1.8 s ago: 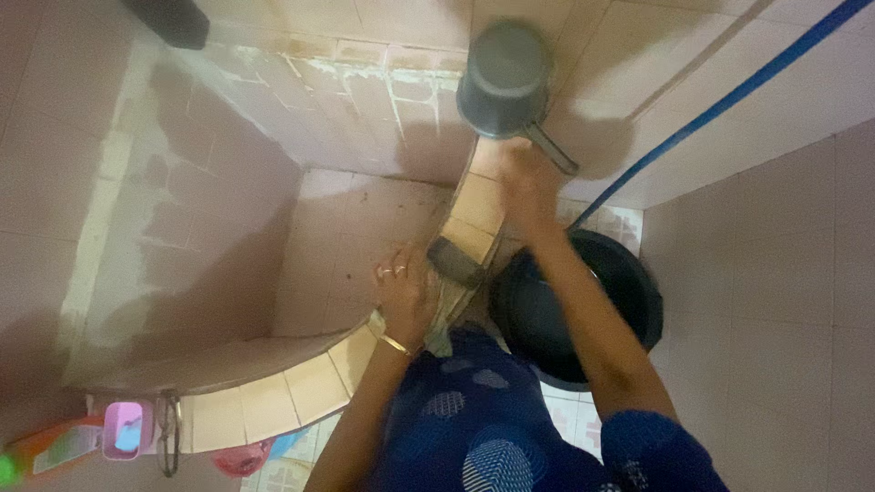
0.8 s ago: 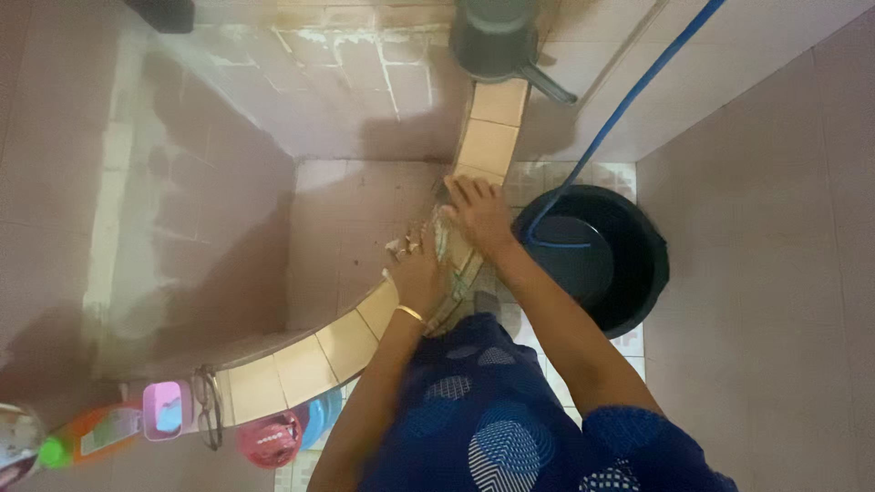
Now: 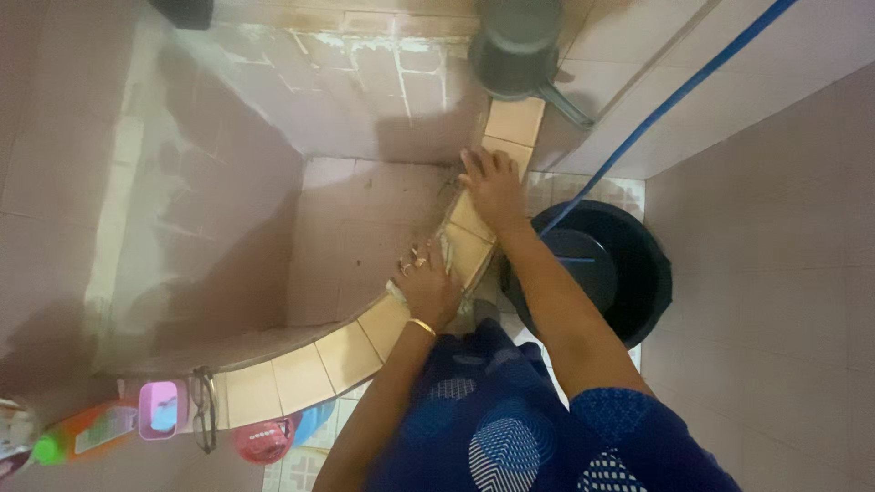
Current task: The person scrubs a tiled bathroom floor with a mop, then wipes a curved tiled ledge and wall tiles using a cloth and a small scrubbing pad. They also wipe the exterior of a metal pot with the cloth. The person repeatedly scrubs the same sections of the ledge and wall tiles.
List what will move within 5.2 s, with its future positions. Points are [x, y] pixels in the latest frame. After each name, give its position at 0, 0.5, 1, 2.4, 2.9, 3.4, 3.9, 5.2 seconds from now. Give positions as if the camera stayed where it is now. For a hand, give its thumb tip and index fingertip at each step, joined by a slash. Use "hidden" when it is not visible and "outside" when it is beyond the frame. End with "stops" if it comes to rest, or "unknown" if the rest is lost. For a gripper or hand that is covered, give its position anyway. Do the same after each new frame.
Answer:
small dark scrub brush: [474, 169] [473, 227] [486, 147] [498, 155] [477, 210] [500, 147] [470, 225] [514, 140]
green checked cloth: [432, 262] [439, 267] [440, 256] [444, 254] [446, 259] [449, 253] [449, 259] [465, 231]
left hand: [455, 274]/[430, 238] [466, 257]/[441, 228] [468, 256]/[441, 226] [472, 252]/[446, 221] [469, 270]/[446, 230] [470, 269]/[448, 229] [460, 270]/[447, 233] [481, 241]/[461, 206]
right hand: [461, 180]/[466, 152] [469, 242]/[472, 218] [475, 166]/[479, 139] [492, 172]/[497, 146] [473, 224]/[478, 201] [493, 161]/[503, 138] [465, 239]/[473, 218] [508, 154]/[516, 131]

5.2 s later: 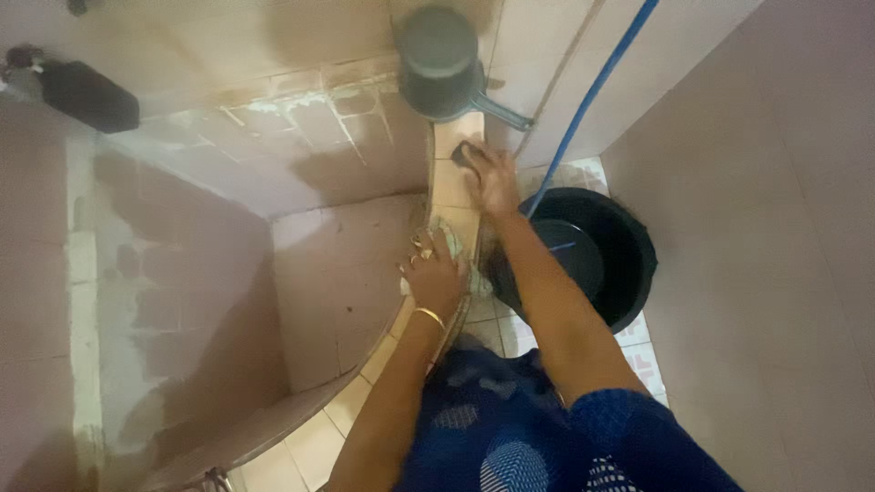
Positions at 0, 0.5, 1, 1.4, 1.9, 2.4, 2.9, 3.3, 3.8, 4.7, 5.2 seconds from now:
small dark scrub brush: [466, 156] [464, 188] [450, 271] [456, 222] [431, 315] [430, 273] [415, 333] [425, 281] [431, 354] [393, 401] [352, 376]
green checked cloth: [444, 253] [445, 261] [432, 308] [409, 341] [404, 347] [401, 356] [401, 359] [396, 359] [393, 376] [352, 431] [346, 440]
left hand: [463, 258]/[434, 231] [456, 267]/[435, 233] [437, 316]/[422, 282] [424, 350]/[406, 312] [414, 355]/[396, 319] [413, 363]/[392, 327] [410, 364]/[393, 330] [415, 363]/[388, 334] [416, 373]/[384, 352] [382, 424]/[349, 408] [367, 432]/[334, 419]
right hand: [465, 169]/[466, 147] [463, 206]/[464, 181] [447, 287]/[450, 266] [453, 239]/[456, 216] [429, 330]/[430, 312] [424, 288]/[422, 265] [413, 349]/[413, 329] [419, 294]/[411, 273] [438, 370]/[424, 351] [404, 411]/[389, 400] [359, 388]/[344, 376]

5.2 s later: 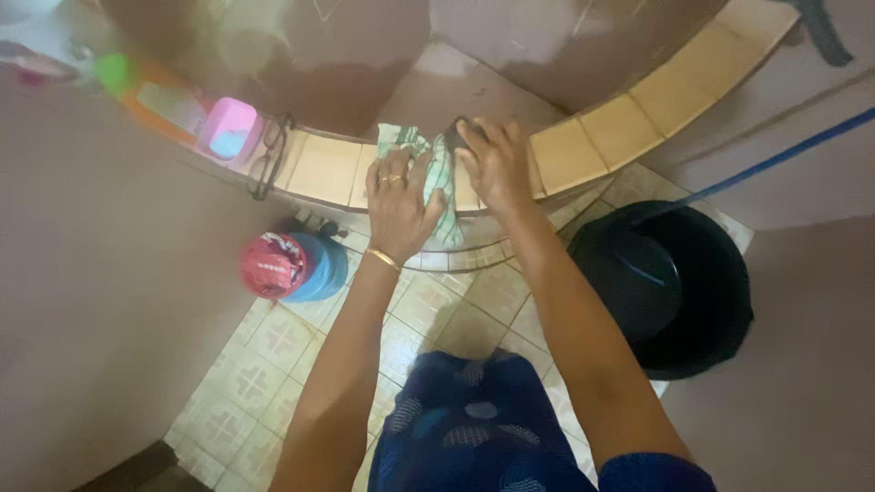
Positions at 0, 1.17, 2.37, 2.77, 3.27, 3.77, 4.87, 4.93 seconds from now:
small dark scrub brush: [466, 135] [493, 208] [483, 228] [490, 227] [497, 219] [490, 237] [497, 230] [499, 223]
green checked cloth: [427, 171] [444, 221] [383, 234] stops
left hand: [439, 192]/[425, 151] [430, 194]/[421, 198] [457, 243]/[459, 228] [455, 213]/[464, 203] [454, 203]/[461, 201] [460, 203]/[462, 193] [464, 203]/[456, 187] [465, 204]/[456, 186]
right hand: [459, 155]/[461, 126] [481, 210]/[490, 205] [473, 232]/[461, 231] [477, 232]/[479, 233] [484, 218]/[485, 226] [486, 242]/[476, 245] [486, 233]/[486, 236] [489, 226]/[489, 230]

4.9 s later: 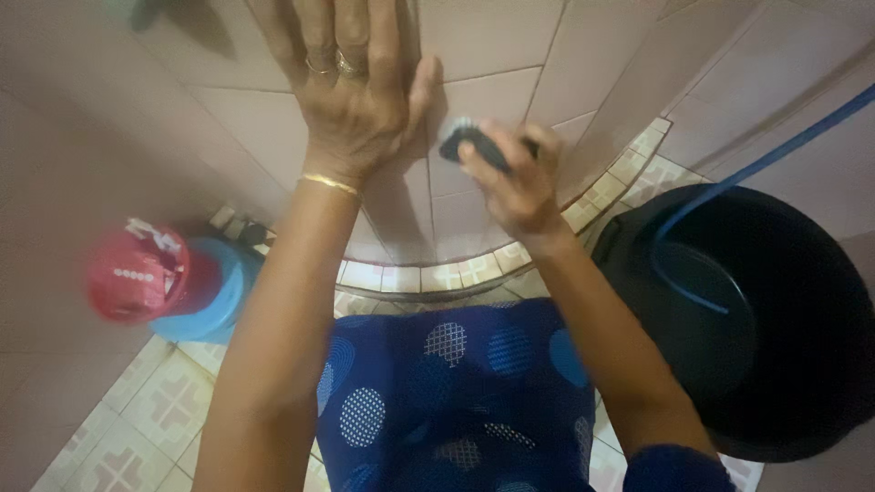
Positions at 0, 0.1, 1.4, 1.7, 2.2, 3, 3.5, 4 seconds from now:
small dark scrub brush: [481, 146] [485, 118] outside [581, 94] outside outside outside outside
left hand: [413, 75]/outside [416, 75]/outside [497, 92]/[514, 50] [506, 96]/[522, 52] [501, 97]/[515, 53] [478, 101]/[499, 57] [475, 115]/[486, 64] [467, 97]/[489, 63]
right hand: [462, 159]/[460, 153] [466, 135]/[465, 124] outside [546, 114]/[584, 88] [602, 10]/outside [577, 23]/outside outside outside

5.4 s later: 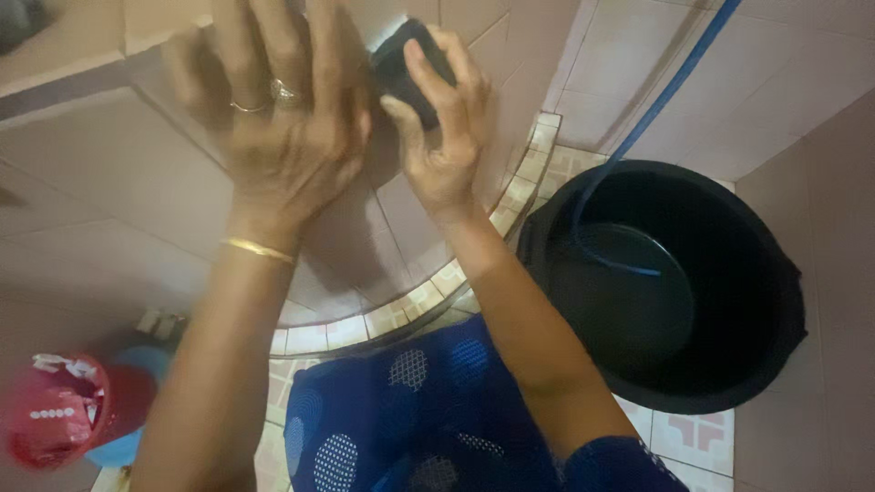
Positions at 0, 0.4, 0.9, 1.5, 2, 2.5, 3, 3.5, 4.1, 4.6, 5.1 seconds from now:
small dark scrub brush: [410, 71] [483, 19] [504, 18] [499, 47] [437, 139] [487, 83] [469, 166] [477, 85] [471, 194] [471, 88] [488, 156]
left hand: [332, 100]/outside [337, 101]/outside [356, 94]/outside [352, 95]/[310, 3] [359, 106]/[321, 21] [354, 105]/[341, 30] [360, 111]/[336, 28] [359, 118]/[315, 33] [354, 114]/[317, 50] [355, 105]/[332, 32] [352, 106]/[330, 26]
right hand: [382, 95]/[412, 48] [456, 29]/outside [482, 31]/outside [477, 66]/[512, 30] [415, 157]/[446, 126] [480, 92]/[508, 61] [454, 177]/[481, 154] [457, 92]/[488, 66] [468, 189]/[489, 175] [481, 89]/[503, 65] [484, 151]/[510, 134]

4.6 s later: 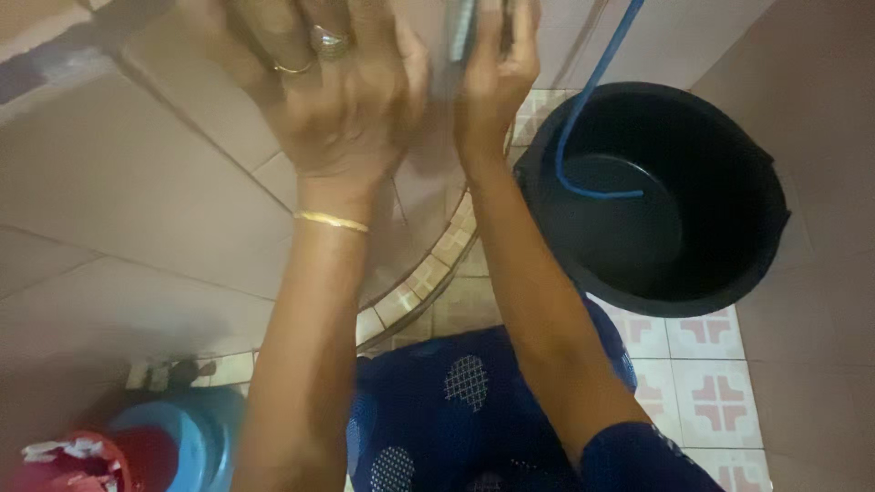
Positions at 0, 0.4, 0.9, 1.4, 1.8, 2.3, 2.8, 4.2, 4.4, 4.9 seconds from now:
small dark scrub brush: [472, 25] [487, 104] outside outside [495, 75] [478, 133] [484, 118] [469, 173] [455, 198] [461, 197]
left hand: [363, 61]/outside [359, 62]/outside [366, 53]/outside [379, 29]/outside [384, 46]/outside [360, 129]/[330, 54] [387, 210]/[379, 171] [391, 216]/[382, 178] [386, 213]/[382, 175] [389, 220]/[380, 177]
right hand: [487, 21]/outside [485, 99]/[504, 76] outside outside [490, 80]/[509, 53] [475, 132]/[490, 108] [480, 122]/[498, 99] [467, 168]/[482, 155] [453, 198]/[468, 178] [459, 193]/[473, 178]

